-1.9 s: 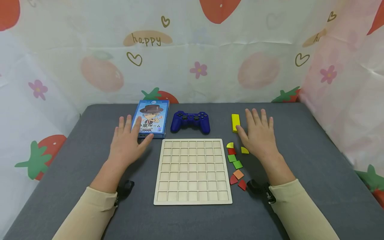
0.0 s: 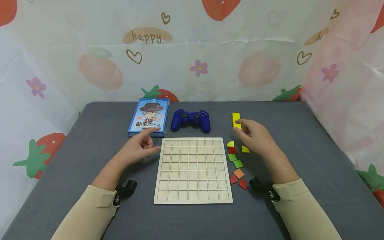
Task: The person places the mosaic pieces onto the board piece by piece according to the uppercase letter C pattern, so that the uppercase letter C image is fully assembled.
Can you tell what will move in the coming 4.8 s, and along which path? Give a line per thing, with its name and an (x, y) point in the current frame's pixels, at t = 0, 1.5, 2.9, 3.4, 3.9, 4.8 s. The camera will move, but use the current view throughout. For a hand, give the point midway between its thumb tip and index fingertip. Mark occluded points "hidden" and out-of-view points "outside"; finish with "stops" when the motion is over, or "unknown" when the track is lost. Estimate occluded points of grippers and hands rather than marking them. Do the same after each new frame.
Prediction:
yellow quarter-circle mosaic piece: (245, 149) (244, 149) (237, 138) (229, 137) (220, 136) (203, 150)
left hand: (161, 137) (163, 148) stops
right hand: (229, 126) (237, 148) (229, 139) (221, 137) (212, 137) (197, 149)

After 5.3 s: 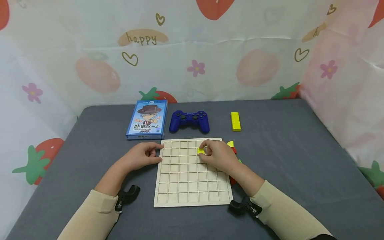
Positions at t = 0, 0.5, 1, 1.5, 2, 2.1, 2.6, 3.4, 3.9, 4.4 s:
red square mosaic piece: (235, 151) (235, 151) (235, 151) (235, 151) (235, 151) (235, 151) (235, 151) (232, 151) (232, 143) (230, 134)
right hand: (197, 150) (197, 150) (200, 146) (208, 137) (218, 133) (221, 134) (228, 146) (229, 149) (229, 142) (229, 134)

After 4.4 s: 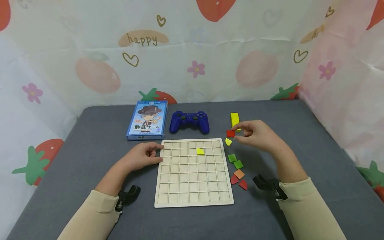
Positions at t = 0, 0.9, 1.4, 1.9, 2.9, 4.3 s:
red square mosaic piece: (230, 134) (212, 122) (202, 127) (195, 136) (192, 151) (192, 152)
right hand: (229, 135) (211, 123) (201, 127) (194, 136) (191, 149) (202, 132)

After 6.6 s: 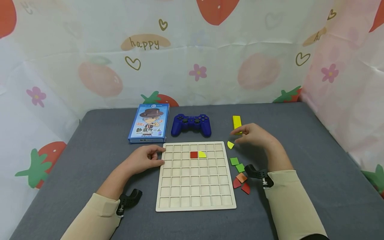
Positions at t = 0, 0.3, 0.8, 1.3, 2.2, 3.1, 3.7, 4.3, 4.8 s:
yellow quarter-circle mosaic piece: (230, 145) (230, 145) (229, 143) (230, 134) (217, 127) (193, 140) (186, 152) (186, 155) (186, 156)
right hand: (228, 137) (226, 141) (224, 142) (226, 133) (214, 128) (190, 139) (185, 150) (184, 153) (184, 153)

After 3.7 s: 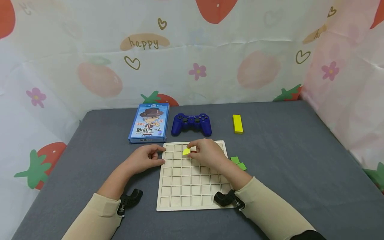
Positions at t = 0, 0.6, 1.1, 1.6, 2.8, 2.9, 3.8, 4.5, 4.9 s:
green square mosaic piece: (235, 160) (235, 160) (235, 160) (235, 160) (235, 160) (235, 160) (231, 153) (230, 146) (230, 136)
right hand: (185, 150) (185, 152) (184, 153) (190, 140) (224, 142) (226, 148) (228, 151) (228, 145) (228, 137)

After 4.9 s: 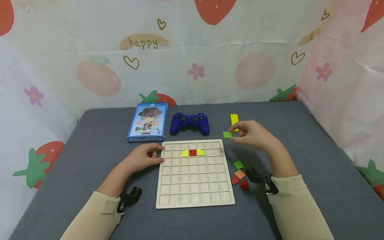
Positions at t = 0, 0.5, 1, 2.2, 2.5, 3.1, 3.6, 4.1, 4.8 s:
green square mosaic piece: (227, 135) (224, 129) (211, 131) (185, 156) (185, 160) stops
right hand: (225, 136) (222, 131) (211, 133) (186, 154) (186, 157) (185, 158) (187, 155) (201, 142) (224, 138)

